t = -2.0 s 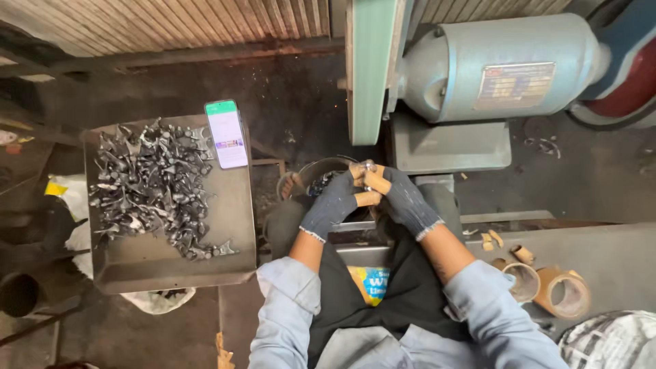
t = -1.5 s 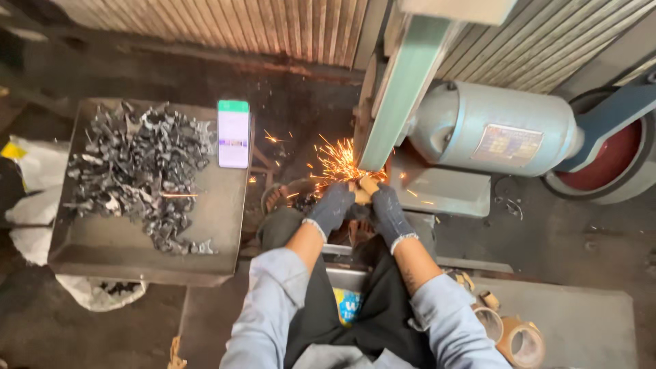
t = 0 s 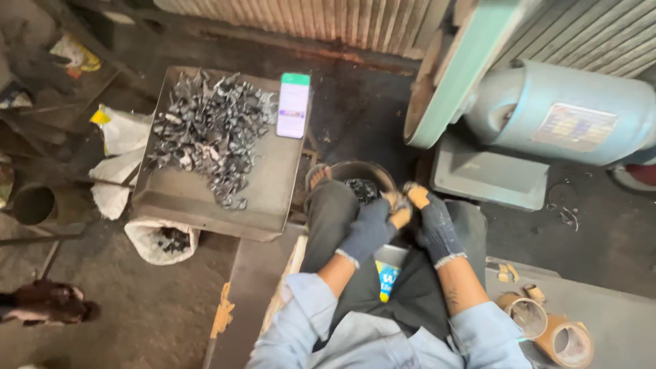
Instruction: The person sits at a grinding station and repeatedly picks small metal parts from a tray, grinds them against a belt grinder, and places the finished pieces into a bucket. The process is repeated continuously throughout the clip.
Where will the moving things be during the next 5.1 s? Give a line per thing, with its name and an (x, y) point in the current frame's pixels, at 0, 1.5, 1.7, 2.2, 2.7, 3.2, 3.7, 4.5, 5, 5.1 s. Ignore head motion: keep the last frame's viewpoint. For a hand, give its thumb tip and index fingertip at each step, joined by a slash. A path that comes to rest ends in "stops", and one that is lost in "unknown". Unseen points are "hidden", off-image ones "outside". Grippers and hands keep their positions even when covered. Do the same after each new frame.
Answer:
small forked metal part: (398, 199) (427, 158) (436, 163) (410, 154) (412, 158) (417, 160) (419, 155) (421, 162) (423, 177) (421, 185)
left hand: (409, 212)/(403, 193) (420, 166)/(425, 165) (425, 180)/(424, 171) (407, 169)/(407, 164) (412, 175)/(404, 174) (411, 168)/(419, 165) (416, 161)/(413, 157) (423, 170)/(430, 164) (411, 203)/(414, 172) (413, 209)/(409, 173)
right hand: (409, 189)/(401, 185) (429, 163)/(428, 162) (439, 169)/(443, 157) (411, 158)/(405, 164) (419, 158)/(409, 159) (419, 163)/(414, 164) (424, 160)/(412, 160) (415, 177)/(412, 164) (410, 195)/(415, 179) (413, 199)/(411, 188)

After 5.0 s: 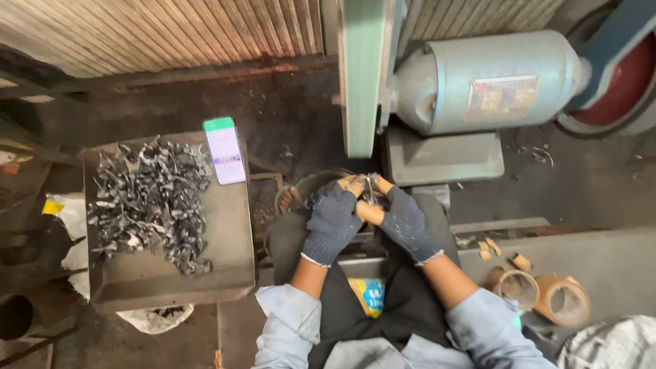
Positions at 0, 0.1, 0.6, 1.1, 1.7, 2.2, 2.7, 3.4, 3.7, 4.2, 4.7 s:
small forked metal part: (369, 187) (370, 194) (365, 167) (367, 188) (359, 166) (378, 156) hidden hidden hidden hidden hidden
small forked metal part: (202, 268) (202, 268) (202, 268) (202, 268) (202, 268) (202, 268) (263, 245) (366, 208) (357, 162) (372, 162) (380, 163)
left hand: (370, 212)/(363, 180) (374, 218)/(358, 183) (373, 178)/(380, 172) (372, 203)/(376, 178) (370, 185)/(373, 179) (386, 162)/(392, 167) (233, 253)/(234, 251) (366, 210)/(366, 203) (360, 176)/(354, 178) (370, 168)/(372, 166) (383, 173)/(383, 167)
right hand: (365, 207)/(367, 187) (369, 209)/(366, 196) (363, 190)/(359, 173) (365, 193)/(362, 175) (359, 166)/(355, 172) (391, 144)/(388, 154) (359, 216)/(359, 204) (372, 211)/(370, 192) (355, 177)/(345, 171) (380, 166)/(372, 167) (390, 165)/(389, 152)

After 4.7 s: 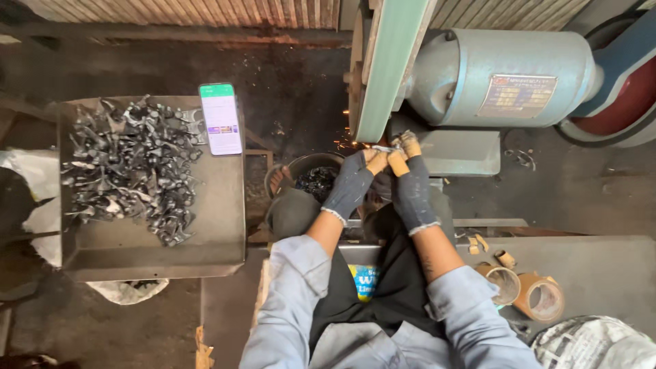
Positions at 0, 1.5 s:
small forked metal part: (383, 149) (365, 158)
left hand: (383, 160)/(383, 154) (363, 165)/(367, 160)
right hand: (392, 152)/(393, 139) (372, 159)/(365, 153)

